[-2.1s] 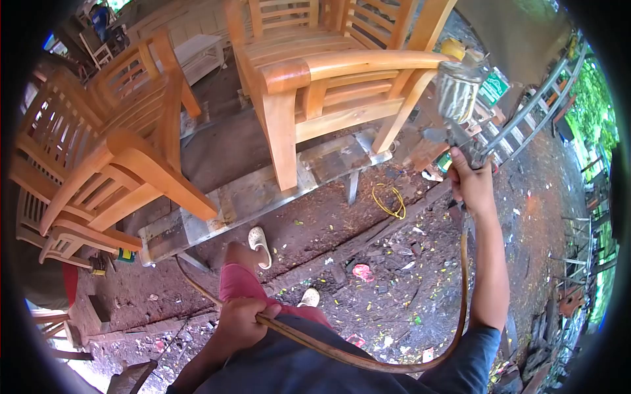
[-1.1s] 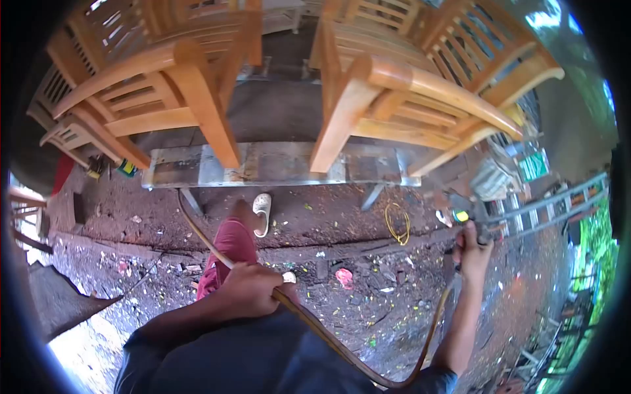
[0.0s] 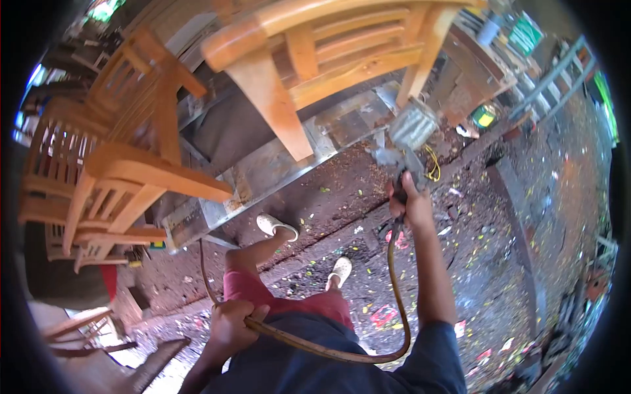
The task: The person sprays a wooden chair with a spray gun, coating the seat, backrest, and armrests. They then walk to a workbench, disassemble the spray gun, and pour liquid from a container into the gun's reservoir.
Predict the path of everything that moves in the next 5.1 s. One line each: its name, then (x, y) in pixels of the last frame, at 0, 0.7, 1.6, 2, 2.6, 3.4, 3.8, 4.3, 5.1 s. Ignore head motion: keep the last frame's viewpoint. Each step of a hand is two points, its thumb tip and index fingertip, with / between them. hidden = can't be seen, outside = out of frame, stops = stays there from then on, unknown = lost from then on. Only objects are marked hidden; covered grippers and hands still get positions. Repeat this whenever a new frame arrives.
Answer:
metal spray gun with cup: (410, 148) (383, 158) (493, 133) (445, 150) (426, 140) (418, 176) (334, 220) (274, 244) (127, 302)
yellow air hose: (311, 346) (303, 323) (298, 314) (288, 301) (280, 286) (278, 305) (266, 326) (212, 341) (150, 343)
round metal spray cup lid: (423, 110) (388, 129) (531, 135) (472, 146) (455, 135) (431, 148) (325, 192) (257, 225) (115, 291)
left hand: (267, 308)/(248, 322) (257, 285)/(240, 302) (228, 270)/(219, 289) (232, 267)/(219, 283) (230, 266)/(219, 279) (245, 291)/(240, 297) (244, 319)/(239, 318) (201, 337)/(198, 335) (137, 329)/(136, 331)
right hand: (404, 172)/(400, 177) (380, 170)/(380, 176) (473, 137)/(459, 145) (426, 152)/(416, 160) (407, 139)/(398, 143) (398, 190)/(404, 195) (332, 243)/(343, 245) (295, 278)/(282, 261) (136, 314)/(135, 307)

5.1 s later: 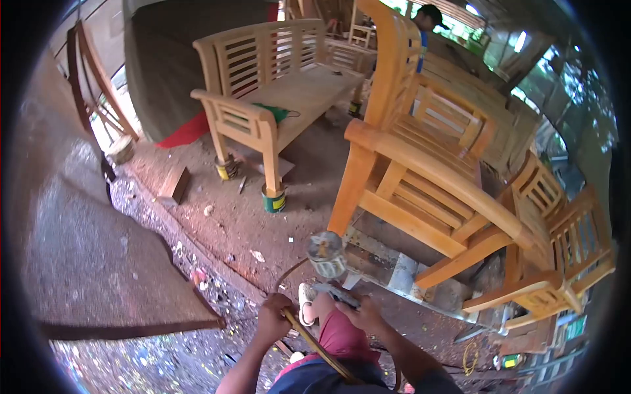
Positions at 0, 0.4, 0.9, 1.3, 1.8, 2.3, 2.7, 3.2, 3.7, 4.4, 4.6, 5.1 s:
metal spray gun with cup: (330, 276) (289, 173) (298, 133) (318, 124) (349, 96) (362, 91) (352, 51) (359, 58) (360, 95) (360, 95) (366, 92) (366, 82)
yellow air hose: (315, 346) (278, 236) (278, 186) (287, 143) (328, 92) (328, 85) (279, 104) (260, 103) (265, 106) (279, 100) (287, 105) (331, 77)
round metal spray cup lid: (324, 245) (283, 148) (300, 111) (326, 110) (362, 87) (379, 84) (365, 43) (374, 46) (373, 84) (376, 85) (380, 84) (375, 76)
left hand: (296, 308)/(291, 307) (270, 184)/(267, 185) (278, 149)/(270, 153) (285, 120)/(285, 121) (329, 81)/(327, 82) (330, 75)/(329, 78) (290, 94)/(289, 98) (276, 93)/(273, 97) (277, 99)/(276, 100) (286, 95)/(284, 97) (292, 99)/(289, 100) (335, 71)/(331, 70)
right hand: (339, 304)/(339, 293) (297, 198)/(294, 190) (300, 150)/(302, 151) (308, 134)/(311, 140) (333, 100)/(335, 103) (347, 96)/(358, 93) (340, 58)/(349, 48) (342, 68)/(356, 63) (341, 102)/(354, 103) (344, 100)/(356, 100) (351, 98)/(362, 98) (355, 87)/(362, 84)

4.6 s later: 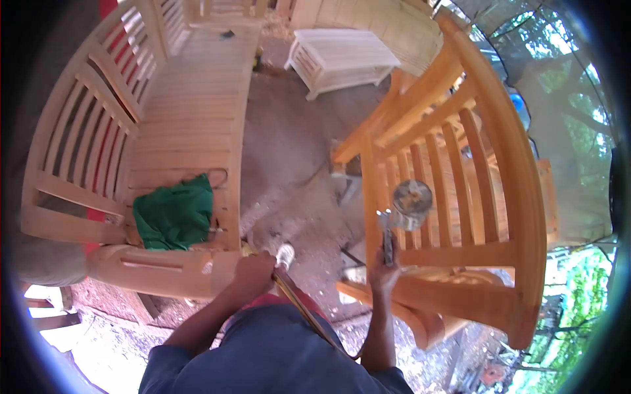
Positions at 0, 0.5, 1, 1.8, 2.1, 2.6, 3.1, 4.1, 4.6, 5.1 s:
metal spray gun with cup: (396, 223) (384, 185) (371, 123) (389, 46) (412, 55) (449, 93) (472, 103) (509, 96) (506, 81) (491, 68)
yellow air hose: (302, 308) (349, 237) (371, 142) (373, 49) (384, 63) (374, 94) (398, 99) (441, 78) (440, 75) (472, 75)
round metal spray cup lid: (412, 197) (391, 158) (377, 102) (403, 40) (425, 54) (464, 98) (483, 106) (516, 95) (513, 80) (498, 67)
left hand: (280, 271)/(271, 268) (338, 200)/(328, 199) (365, 109)/(363, 105) (377, 35)/(375, 33) (389, 52)/(389, 51) (365, 68)/(357, 68) (387, 82)/(381, 82) (433, 82)/(430, 82) (443, 88)/(440, 90) (476, 75)/(474, 74)
right hand: (382, 250)/(393, 238) (376, 214)/(381, 196) (364, 143)/(369, 131) (377, 49)/(382, 51) (400, 55)/(405, 58) (437, 86)/(436, 87) (463, 98)/(463, 99) (503, 94)/(503, 96) (502, 78)/(501, 79) (485, 65)/(485, 67)

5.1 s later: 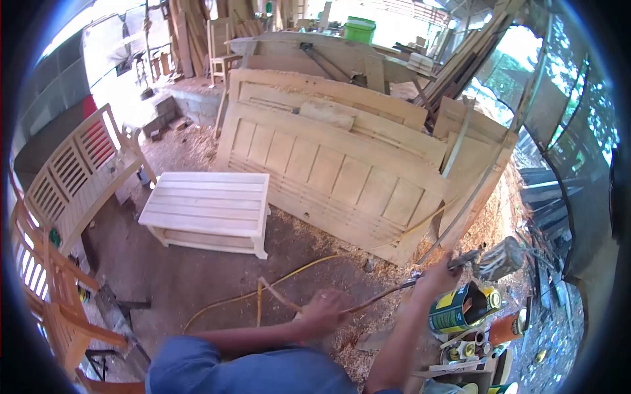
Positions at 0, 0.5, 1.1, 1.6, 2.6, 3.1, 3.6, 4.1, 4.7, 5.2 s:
metal spray gun with cup: (481, 261) (440, 223) (424, 244) (429, 264) (426, 261) (436, 274) (432, 266) (423, 263) (415, 272) (407, 273)
yellow air hose: (291, 304) (364, 273) (351, 222) (346, 224) (350, 228) (385, 244) (383, 248) (377, 245) (362, 247) (347, 249)
round metal spray cup lid: (514, 253) (467, 216) (444, 246) (458, 261) (446, 281) (416, 288) (412, 279) (403, 276) (396, 280) (388, 279)
open green and yellow can with wooden handle: (456, 309) (456, 309) (456, 309) (456, 309) (456, 309) (456, 309) (456, 309) (461, 311) (465, 301) (457, 284)
left hand: (342, 306)/(340, 298) (348, 276)/(341, 275) (401, 254)/(403, 249) (403, 280)/(404, 274) (403, 267)/(406, 265) (423, 276)/(414, 279) (416, 269)/(409, 271) (407, 267)/(400, 268) (399, 273)/(392, 270) (383, 272)/(385, 269)
right hand: (450, 253)/(458, 259) (420, 230)/(428, 224) (402, 239)/(412, 236) (455, 256)/(466, 259) (463, 286)/(455, 272) (431, 292)/(423, 289) (466, 309)/(481, 322) (480, 315)/(473, 322) (488, 300)/(482, 306) (470, 279)/(478, 276)

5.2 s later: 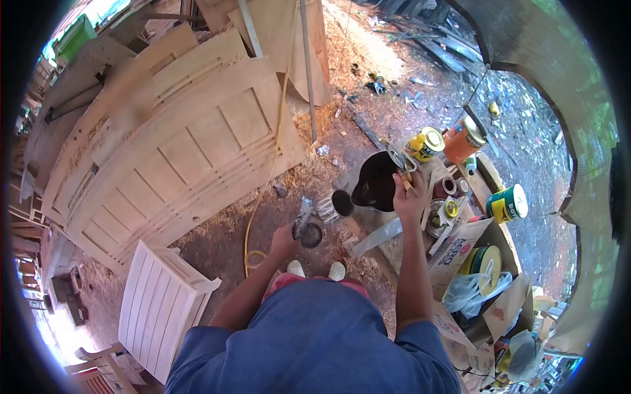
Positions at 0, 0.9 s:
right hand: (397, 177)/(404, 166) (368, 187)/(376, 171)

